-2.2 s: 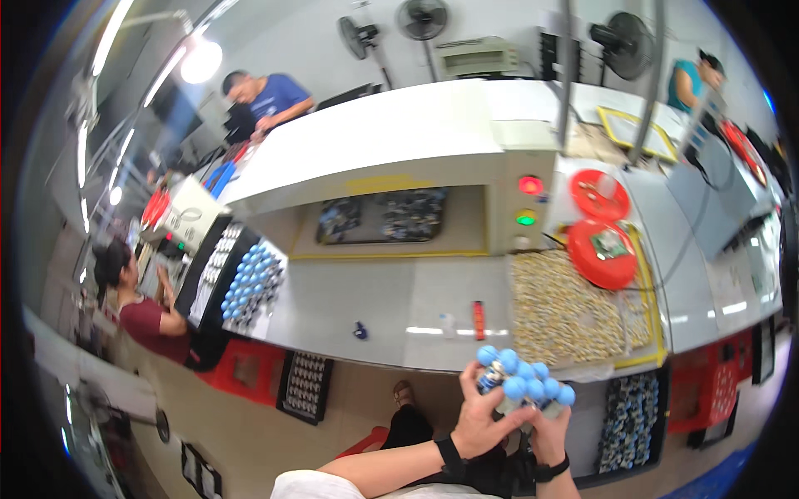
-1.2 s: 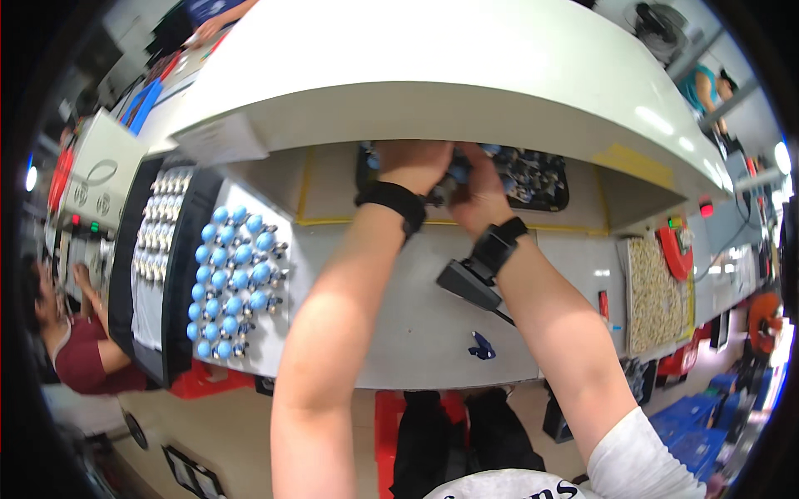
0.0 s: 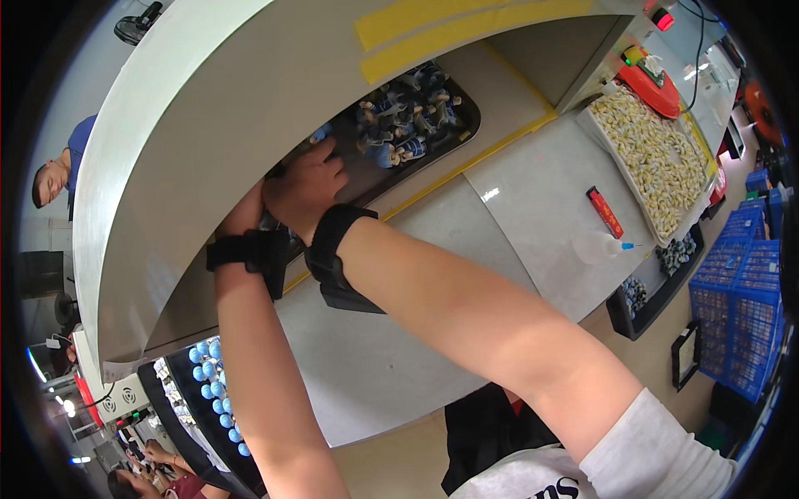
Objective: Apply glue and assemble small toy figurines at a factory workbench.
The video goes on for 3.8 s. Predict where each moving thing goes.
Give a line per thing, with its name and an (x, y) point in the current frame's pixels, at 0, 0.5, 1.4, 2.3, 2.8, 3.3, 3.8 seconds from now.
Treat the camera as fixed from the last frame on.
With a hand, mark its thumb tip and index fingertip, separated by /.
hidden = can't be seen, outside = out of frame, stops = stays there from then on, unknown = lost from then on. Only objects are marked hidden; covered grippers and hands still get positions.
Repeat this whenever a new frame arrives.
blue-haired toy figurine: hidden hidden hidden hidden (353, 240) (512, 371) (509, 390)
left hand: (255, 141)/(231, 132) (310, 184)/(313, 148) (381, 169)/(374, 152) (368, 183)/(355, 174) (364, 214)/(351, 188) (484, 360)/(493, 328) (484, 401)/(488, 371)
right hand: (261, 184)/(332, 150) (289, 207)/(316, 184) (275, 75)/(271, 66) (326, 91)/(325, 76) (405, 215)/(380, 210) (539, 364)/(536, 370) (543, 385)/(528, 371)

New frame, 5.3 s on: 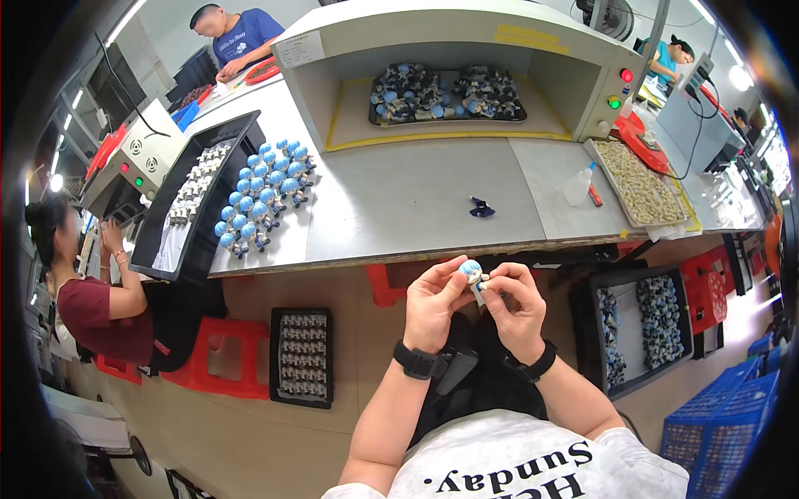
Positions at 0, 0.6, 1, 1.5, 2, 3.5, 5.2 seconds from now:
blue-haired toy figurine: (474, 279) (478, 277) (473, 278) (476, 278) (458, 276) (442, 273) hidden
white glue bottle with blue nozzle: (578, 187) (578, 187) (578, 187) (578, 187) (578, 187) (499, 307) (501, 303)
left hand: (459, 272)/(464, 257) (470, 284)/(471, 254) (465, 284)/(466, 256) (467, 284)/(467, 258) (437, 271)/(444, 256) (425, 277)/(423, 263) unknown
right hand: (483, 293)/(487, 285) (489, 289)/(491, 280) (483, 289)/(486, 281) (487, 287)/(488, 279) (575, 212)/(595, 202) (499, 312)/(492, 293) (499, 304)/(496, 286)

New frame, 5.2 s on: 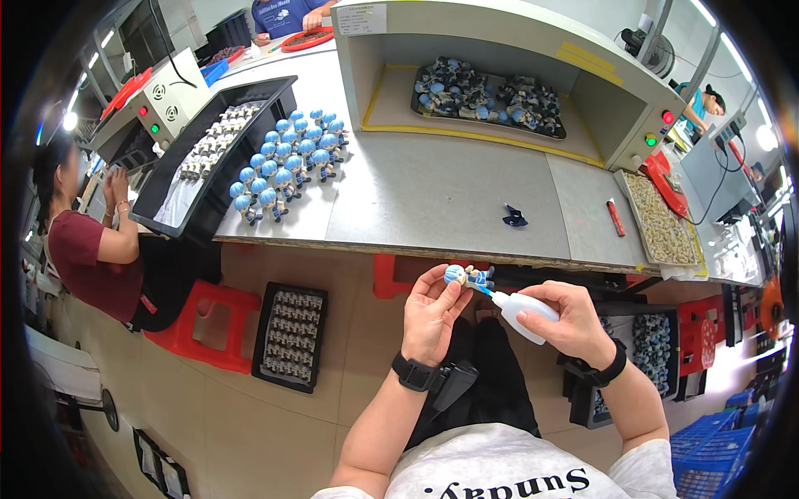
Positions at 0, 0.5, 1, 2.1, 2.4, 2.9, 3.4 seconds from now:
blue-haired toy figurine: hidden (467, 278) (469, 279) (469, 278) (480, 288) (490, 295) (492, 295)
white glue bottle with blue nozzle: (528, 316) (527, 316) (527, 316) (597, 200) (598, 203) stops
right hand: (524, 316)/(522, 298) (522, 317)/(522, 297) (524, 316)/(523, 297) (594, 204)/(600, 193) (592, 207)/(599, 196) (513, 306)/(518, 297) (500, 311)/(508, 303)

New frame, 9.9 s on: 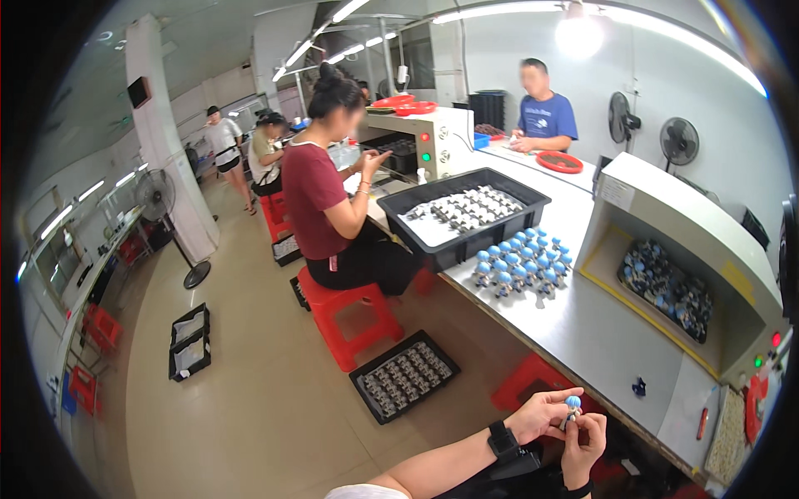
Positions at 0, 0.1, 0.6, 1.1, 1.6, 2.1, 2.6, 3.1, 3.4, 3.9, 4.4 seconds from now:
blue-haired toy figurine: (572, 410) (572, 409) (574, 409) (581, 418) (578, 424) (577, 421) (575, 420) (574, 421) (578, 429) (579, 427) (573, 411)
left hand: (571, 408)/(580, 391) (569, 407)/(580, 390) (573, 409)/(582, 391) (581, 416)/(590, 398) (576, 423)/(588, 404) (576, 420)/(588, 402) (575, 418)/(584, 401) (573, 422)/(583, 403) (576, 430)/(592, 409) (574, 427)/(591, 407) (569, 396)/(582, 386)
right hand: (573, 425)/(577, 424) (571, 423)/(576, 422) (575, 423)/(578, 423) (579, 432)/(586, 430) (576, 439)/(582, 436) (577, 435)/(584, 433) (574, 434)/(580, 433) (572, 435)/(580, 433) (578, 443)/(585, 439) (577, 441)/(586, 436) (588, 433)/(597, 424)

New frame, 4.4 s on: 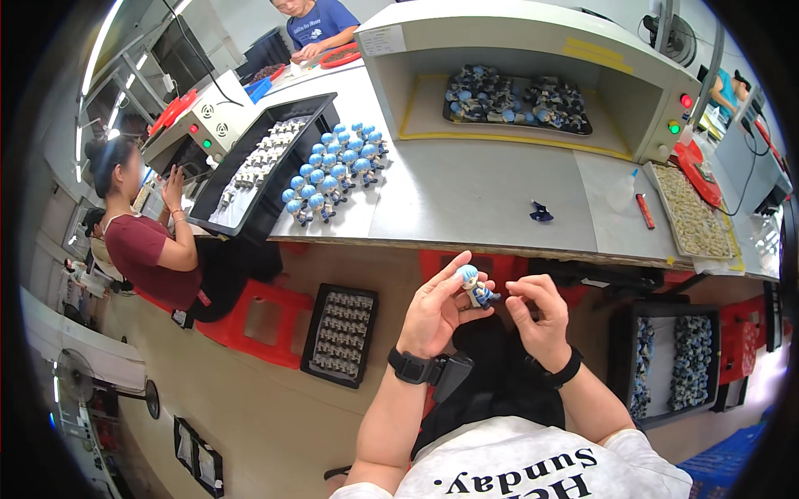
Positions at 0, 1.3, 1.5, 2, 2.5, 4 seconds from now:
blue-haired toy figurine: (476, 286) (357, 195) (356, 196) (356, 190) (357, 189) hidden
left hand: (456, 277)/(468, 254) (357, 186)/(352, 178) (354, 187)/(352, 182) (352, 187)/(346, 176) (354, 187)/(346, 175) (474, 131)/(476, 126)
right hand: (509, 300)/(512, 286) (573, 212)/(572, 207) (573, 212)/(572, 207) (572, 213)/(571, 208) (572, 215)/(571, 210) (563, 218)/(563, 212)

